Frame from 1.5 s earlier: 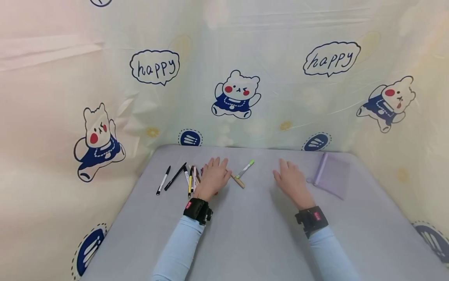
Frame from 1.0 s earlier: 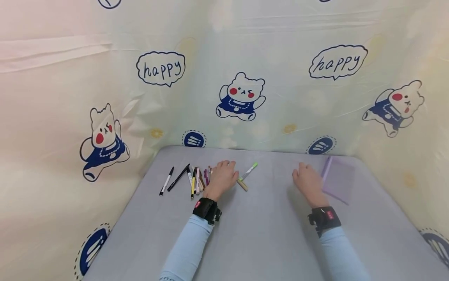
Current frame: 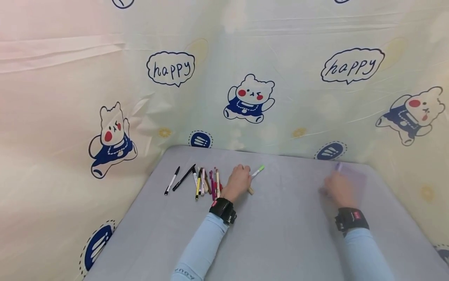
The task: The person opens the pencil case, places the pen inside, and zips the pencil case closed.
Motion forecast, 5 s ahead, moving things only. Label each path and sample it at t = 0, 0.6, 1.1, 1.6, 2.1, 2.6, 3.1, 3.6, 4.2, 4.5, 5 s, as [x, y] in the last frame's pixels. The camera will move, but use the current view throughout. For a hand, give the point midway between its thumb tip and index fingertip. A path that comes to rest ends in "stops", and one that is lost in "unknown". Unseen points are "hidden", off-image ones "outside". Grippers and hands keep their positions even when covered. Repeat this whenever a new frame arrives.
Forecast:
translucent purple pencil case: [352, 183] [352, 183] [348, 179] [348, 179] [341, 178] [335, 179] [326, 180] [316, 184] [303, 187] [299, 188] [300, 189]
white pen with green cap: [257, 173] [257, 173] [257, 173] [257, 174] [256, 171] [255, 172] [259, 172] [264, 172] [274, 175] [282, 178] [292, 180]
left hand: [244, 174] [245, 178] [243, 183] [243, 188] [243, 184] [244, 184] [248, 187] [255, 187] [268, 189] [277, 190] [289, 192]
right hand: [324, 180] [331, 185] [330, 182] [327, 192] [331, 172] [339, 188] [332, 191] [324, 194] [306, 196] [302, 198] [302, 198]

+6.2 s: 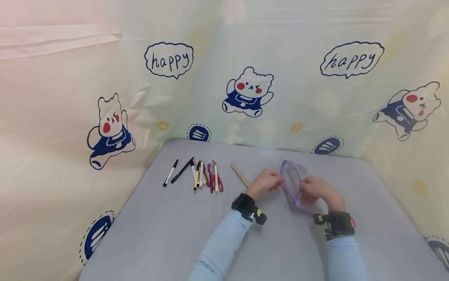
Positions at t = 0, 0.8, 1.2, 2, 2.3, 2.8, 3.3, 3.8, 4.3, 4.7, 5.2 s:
translucent purple pencil case: [295, 184] [291, 184] [289, 185] [290, 184] [290, 185] [289, 184] [289, 184] [286, 185] stops
tan pen: [240, 176] [240, 176] [246, 179] [243, 182] [246, 179] [260, 177] [275, 177] [285, 185] hidden hidden hidden
left hand: [277, 181] [235, 175] [234, 177] [234, 179] [238, 178] [250, 177] [265, 179] [274, 182] [275, 183] [267, 179] [253, 172]

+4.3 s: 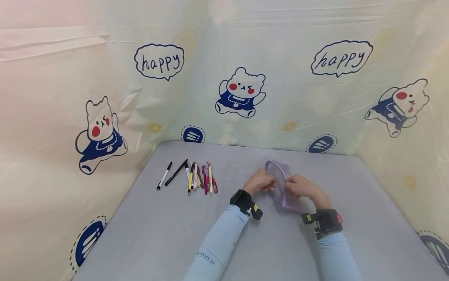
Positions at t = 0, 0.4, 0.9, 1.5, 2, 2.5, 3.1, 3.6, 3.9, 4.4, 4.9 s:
cream pen: [210, 179] [210, 179] [210, 179] [210, 179] [210, 179] [210, 179] [222, 178] [243, 175] [253, 173] [267, 174] [278, 179]
left hand: [269, 183] [261, 179] [247, 172] [222, 170] [210, 171] [204, 177] [212, 175] [231, 174] [241, 173] [255, 174] [266, 177]

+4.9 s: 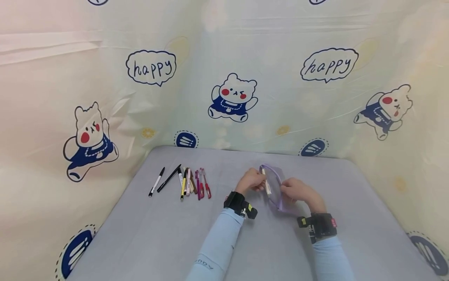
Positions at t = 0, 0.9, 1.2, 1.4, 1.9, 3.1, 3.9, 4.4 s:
cream pen: [267, 183] [277, 184] stops
red-capped clear pen: [206, 185] [206, 185] [206, 185] [206, 185] [206, 185] [205, 187] [218, 180] [235, 176]
left hand: [259, 181] [257, 177] [244, 178] [233, 176] [209, 174] [201, 182] [211, 178] [228, 177]

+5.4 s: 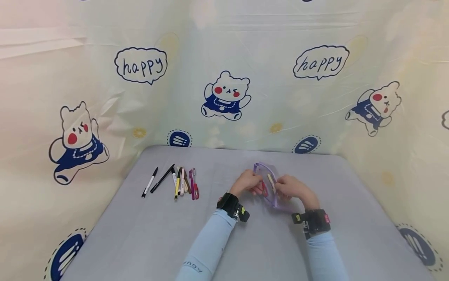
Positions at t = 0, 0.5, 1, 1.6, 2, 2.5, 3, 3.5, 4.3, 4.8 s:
red-capped clear pen: [196, 186] [196, 186] [196, 186] [196, 186] [196, 186] [196, 186] [196, 186] [196, 192] [208, 183] [225, 187]
left hand: [256, 182] [256, 184] [247, 181] [230, 177] [217, 174] [201, 175] [191, 179] [189, 180] [203, 178] [221, 182]

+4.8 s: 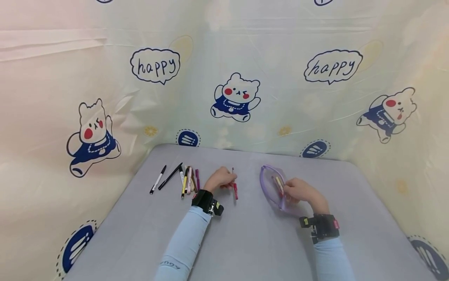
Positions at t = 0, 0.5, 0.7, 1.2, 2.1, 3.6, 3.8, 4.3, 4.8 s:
red-capped clear pen: [234, 185] [250, 185] [256, 185] [265, 184] [278, 189] stops
left hand: [227, 182] [242, 181] [248, 181] [256, 181] [266, 185] [218, 170] [211, 169] [197, 172] [193, 177]

